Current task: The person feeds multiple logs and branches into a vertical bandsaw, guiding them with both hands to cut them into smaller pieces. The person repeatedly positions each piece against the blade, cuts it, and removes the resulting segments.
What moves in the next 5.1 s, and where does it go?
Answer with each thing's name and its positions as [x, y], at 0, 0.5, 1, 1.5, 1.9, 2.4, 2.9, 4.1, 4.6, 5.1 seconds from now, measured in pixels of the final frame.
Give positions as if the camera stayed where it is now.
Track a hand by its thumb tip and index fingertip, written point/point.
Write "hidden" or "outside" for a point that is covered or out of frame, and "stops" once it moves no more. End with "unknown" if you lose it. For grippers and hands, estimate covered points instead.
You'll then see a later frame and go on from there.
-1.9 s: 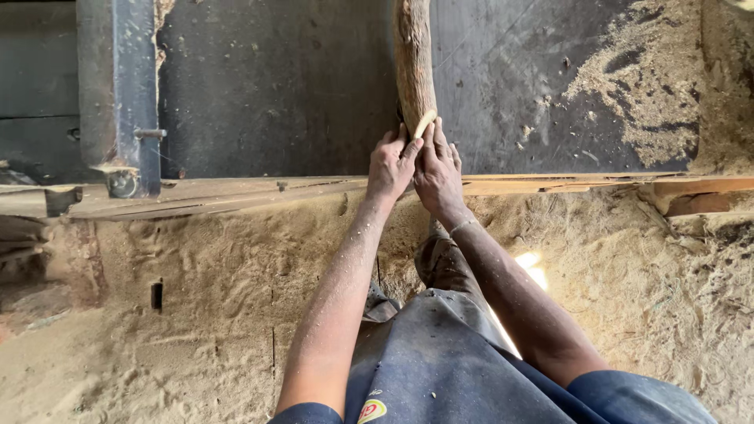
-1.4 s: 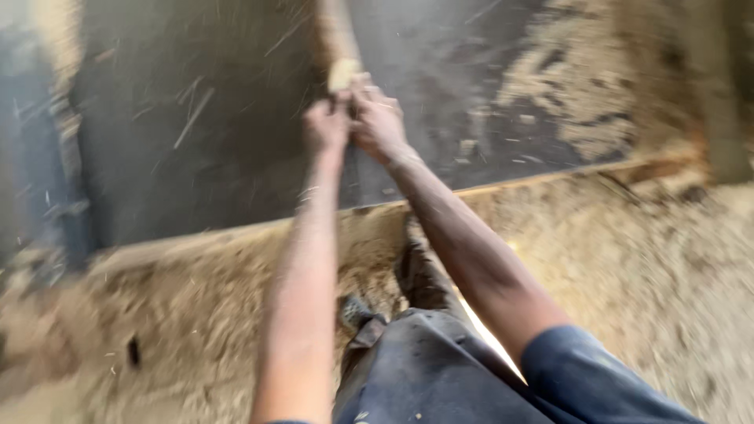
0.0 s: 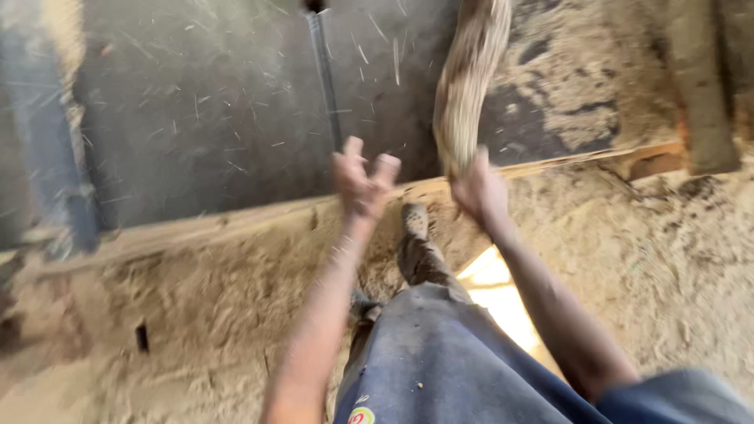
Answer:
crooked ridged branch: [469, 80] [355, 125] [350, 102] [340, 70] [338, 68] [339, 71] hidden hidden hidden hidden
long grey branch with splintered end: hidden hidden hidden hidden hidden hidden hidden outside [696, 117] [465, 182]
left hand: [392, 159]/[357, 138] [395, 192]/[335, 174] [376, 161]/[380, 175] [365, 112]/[368, 124] [363, 105]/[369, 112] [365, 99]/[374, 101] [379, 113]/[382, 120] [410, 170]/[393, 146] [585, 194]/[559, 191] [435, 257]/[450, 251]
right hand: [452, 168]/[475, 162] [387, 230]/[402, 207] [373, 174]/[389, 170] [360, 131]/[378, 121] [359, 120]/[373, 103] [362, 121]/[368, 97] [379, 109]/[386, 102] outside [669, 211]/[726, 238] [473, 276]/[485, 258]

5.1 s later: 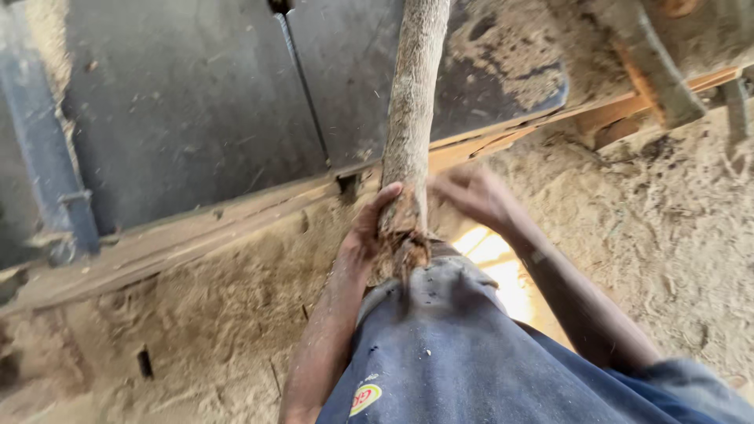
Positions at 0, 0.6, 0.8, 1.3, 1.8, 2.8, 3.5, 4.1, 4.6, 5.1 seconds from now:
long grey branch with splintered end: [412, 118] [305, 228] [288, 221] [292, 169] [276, 149] [332, 161] [329, 137] [320, 133] [311, 96] [295, 81]
left hand: [398, 188]/[415, 190] [292, 413]/[302, 394] [298, 361]/[299, 346] [314, 257]/[320, 259] [309, 204]/[314, 207] [352, 226]/[348, 214] [343, 180]/[339, 183] [344, 173]/[331, 173] [329, 118]/[307, 143] [305, 106]/[302, 130]
right hand: [430, 189]/[443, 183] [274, 283]/[323, 211] [261, 229]/[309, 171] [276, 183]/[313, 136] [285, 174]/[314, 132] [424, 247]/[418, 236] [440, 219]/[426, 199] [403, 193]/[382, 204] [380, 140]/[362, 152] [360, 99]/[361, 113]

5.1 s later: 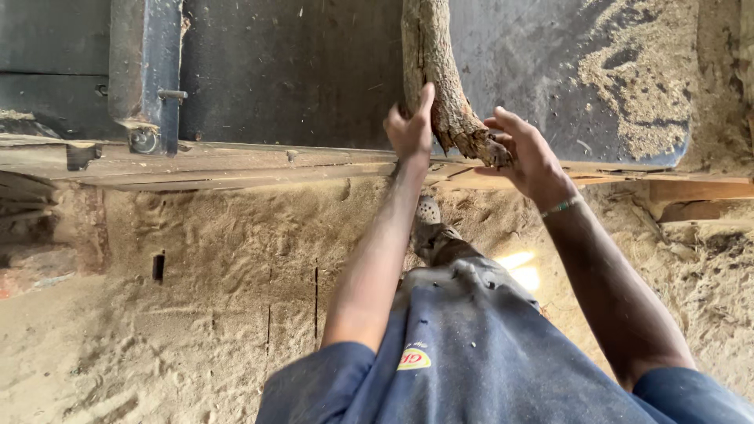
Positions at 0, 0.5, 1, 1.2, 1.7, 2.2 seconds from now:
long grey branch with splintered end: [431, 65] [442, 44] outside outside [527, 10] [524, 133]
left hand: [428, 92]/[407, 112] [451, 81]/[454, 82] [470, 17]/[461, 25] [479, 18]/[468, 21] [471, 137]/[454, 138] [512, 257]/[483, 215]
right hand: [498, 113]/[485, 124] [485, 81]/[490, 78] [477, 11]/[486, 4] outside [546, 46]/[575, 56] [500, 208]/[536, 185]

